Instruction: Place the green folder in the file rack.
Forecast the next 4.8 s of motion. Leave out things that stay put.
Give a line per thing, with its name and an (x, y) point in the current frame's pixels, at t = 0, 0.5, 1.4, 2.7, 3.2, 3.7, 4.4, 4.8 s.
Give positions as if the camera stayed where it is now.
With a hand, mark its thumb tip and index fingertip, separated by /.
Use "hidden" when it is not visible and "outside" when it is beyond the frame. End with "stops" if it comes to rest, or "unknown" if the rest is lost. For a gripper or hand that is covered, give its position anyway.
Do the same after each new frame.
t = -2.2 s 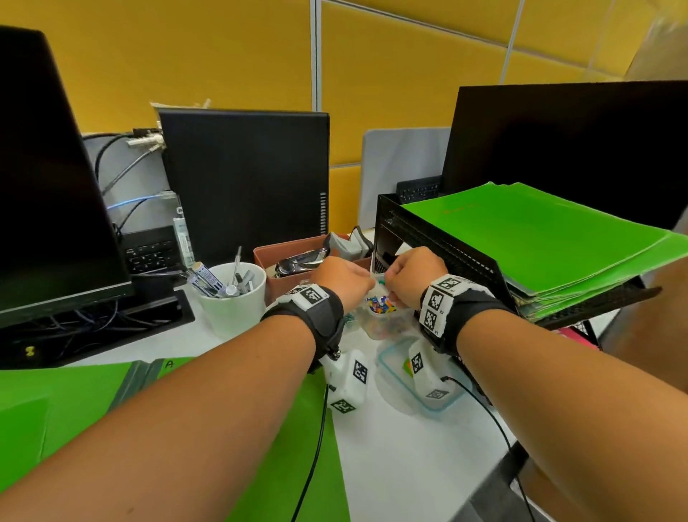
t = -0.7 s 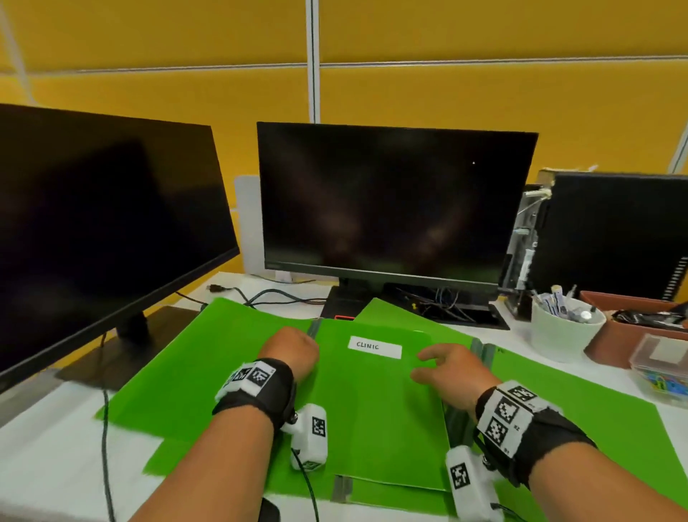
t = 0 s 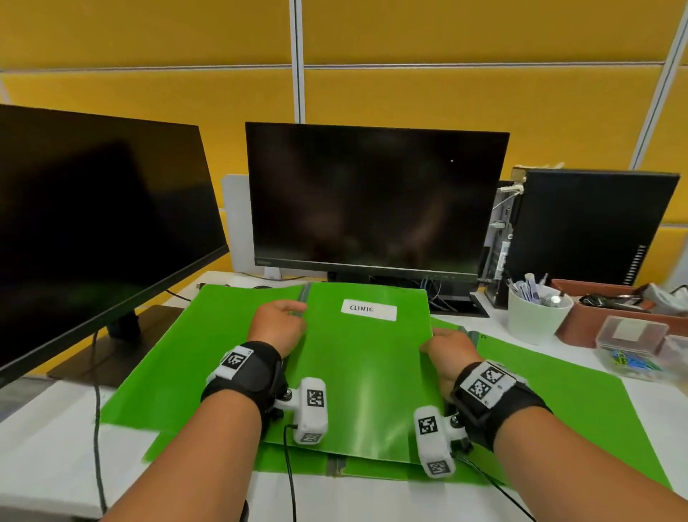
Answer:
green folder with white CLINIC label: (360, 371) (349, 344) (406, 283) (441, 287) (531, 267) outside outside outside
left hand: (300, 326)/(309, 310) (308, 277)/(307, 261) (340, 255)/(344, 235) (397, 336)/(406, 316) (513, 306)/(517, 293) outside outside outside
right hand: (419, 350)/(416, 339) (424, 328)/(406, 307) (486, 302)/(475, 284) (536, 342)/(527, 330) outside outside outside outside

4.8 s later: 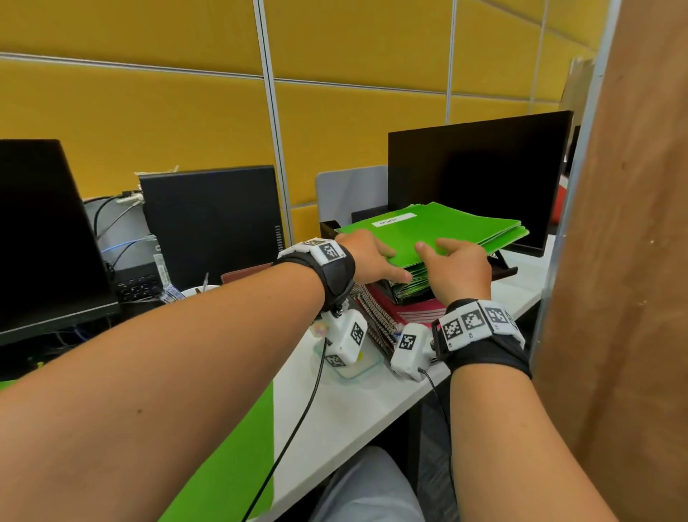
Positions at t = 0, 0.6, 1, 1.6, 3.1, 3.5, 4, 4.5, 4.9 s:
green folder with white CLINIC label: (430, 231) (404, 233) stops
green folder marked A: (231, 463) (231, 463) (231, 463) (231, 463) (231, 463) (204, 435) (144, 414) (53, 337) (91, 286)
left hand: (415, 274)/(392, 252) (342, 275)/(346, 269) (72, 386)/(79, 390) outside (44, 457)/(53, 455) (48, 479)/(54, 453) outside outside outside
right hand: (419, 239)/(436, 238) (369, 244)/(366, 246) (203, 317)/(201, 319) (171, 362)/(176, 349) (241, 346)/(252, 342) (235, 346)/(252, 340) (215, 359)/(238, 341) (164, 382)/(209, 347) (147, 355)/(140, 337)

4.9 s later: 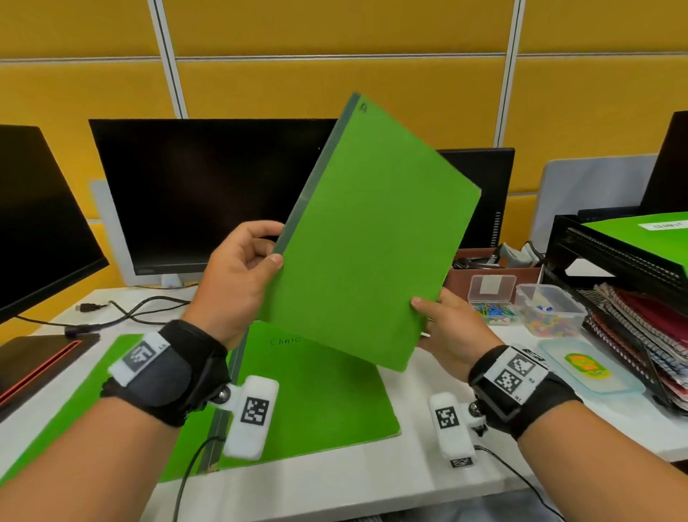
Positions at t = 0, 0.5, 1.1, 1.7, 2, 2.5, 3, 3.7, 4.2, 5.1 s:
green folder marked A: (371, 237) (366, 243) (361, 223) (443, 221) (564, 191) outside outside (562, 228) stops
left hand: (276, 257)/(285, 231) (292, 285)/(285, 253) (291, 269)/(292, 253) (384, 291)/(386, 244) (492, 255)/(488, 220) (670, 255)/(674, 244) outside/(678, 288) (469, 282)/(469, 291) (244, 300)/(244, 308) (243, 367)/(236, 362)
right hand: (413, 301)/(405, 285) (418, 292)/(418, 267) (430, 298)/(420, 271) (543, 266)/(538, 256) (685, 255)/outside outside outside (553, 259)/(537, 265) (356, 312)/(350, 311) (361, 341)/(362, 334)

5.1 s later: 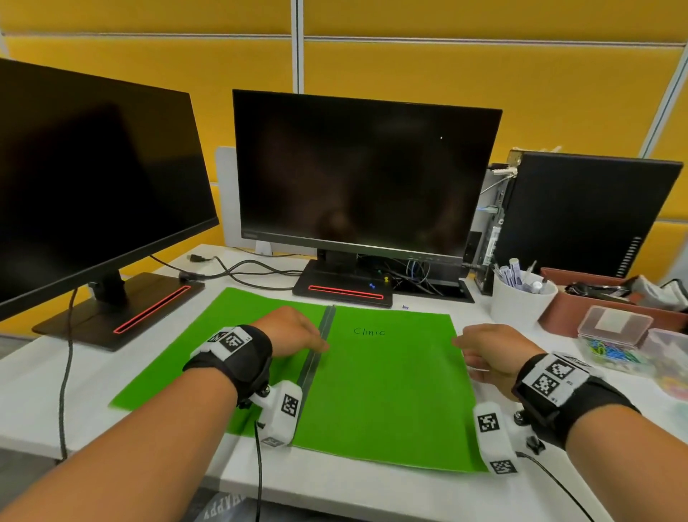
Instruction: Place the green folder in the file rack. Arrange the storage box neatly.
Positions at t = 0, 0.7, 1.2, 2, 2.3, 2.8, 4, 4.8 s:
green folder with handwritten Clinic: (382, 382) (414, 330) (407, 254) (464, 223) (501, 207) outside outside outside
left hand: (331, 346)/(323, 339) (355, 270)/(320, 238) (345, 197)/(348, 144) (366, 261)/(379, 250) (409, 251)/(430, 238) (675, 281)/(685, 258) outside (560, 298)/(548, 306)
right hand: (453, 349)/(453, 341) (494, 301)/(478, 268) (481, 292)/(471, 258) (525, 287)/(511, 262) (566, 305)/(565, 292) outside outside (616, 289)/(619, 297)

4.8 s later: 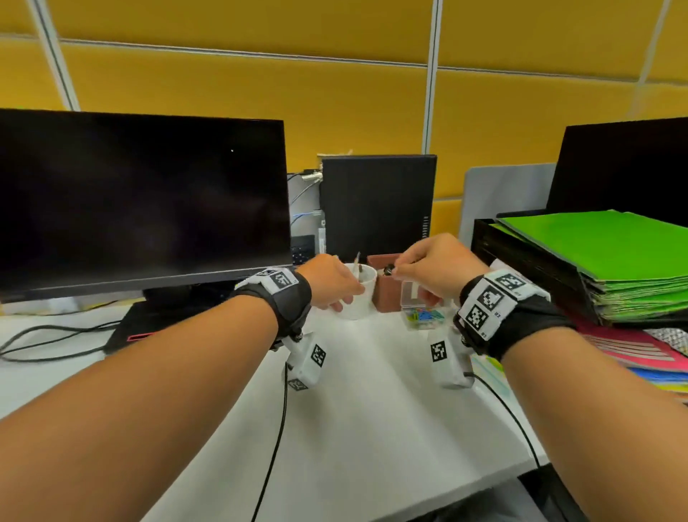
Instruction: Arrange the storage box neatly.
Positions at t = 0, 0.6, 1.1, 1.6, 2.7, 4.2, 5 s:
left hand: (363, 286)/(358, 295) (172, 334)/(166, 342) (213, 318)/(217, 315) (210, 317)/(202, 321) (409, 300)/(413, 300) (200, 315)/(205, 316) (219, 309)/(219, 307)
right hand: (393, 269)/(397, 275) (262, 323)/(273, 316) (250, 328)/(258, 325) (260, 324)/(262, 321) (477, 289)/(479, 290) (247, 315)/(250, 316) (230, 315)/(229, 311)

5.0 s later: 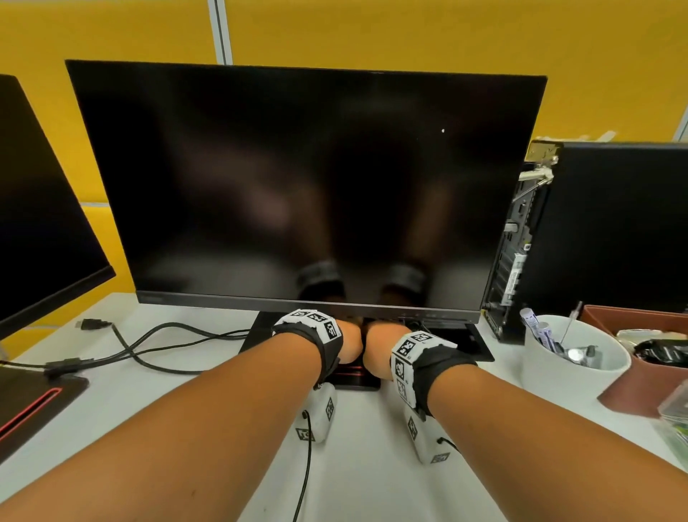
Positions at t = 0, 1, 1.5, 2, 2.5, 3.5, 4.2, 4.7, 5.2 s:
left hand: (354, 341)/(351, 333) (350, 359)/(346, 354) (340, 362)/(355, 342) (423, 396)/(448, 409) outside outside (438, 427)/(433, 424) (502, 476)/(486, 446) outside/(617, 506)
right hand: (369, 355)/(365, 345) (388, 363)/(391, 359) (420, 378)/(426, 383) (489, 404)/(476, 395) outside outside (580, 434)/(574, 425) outside outside

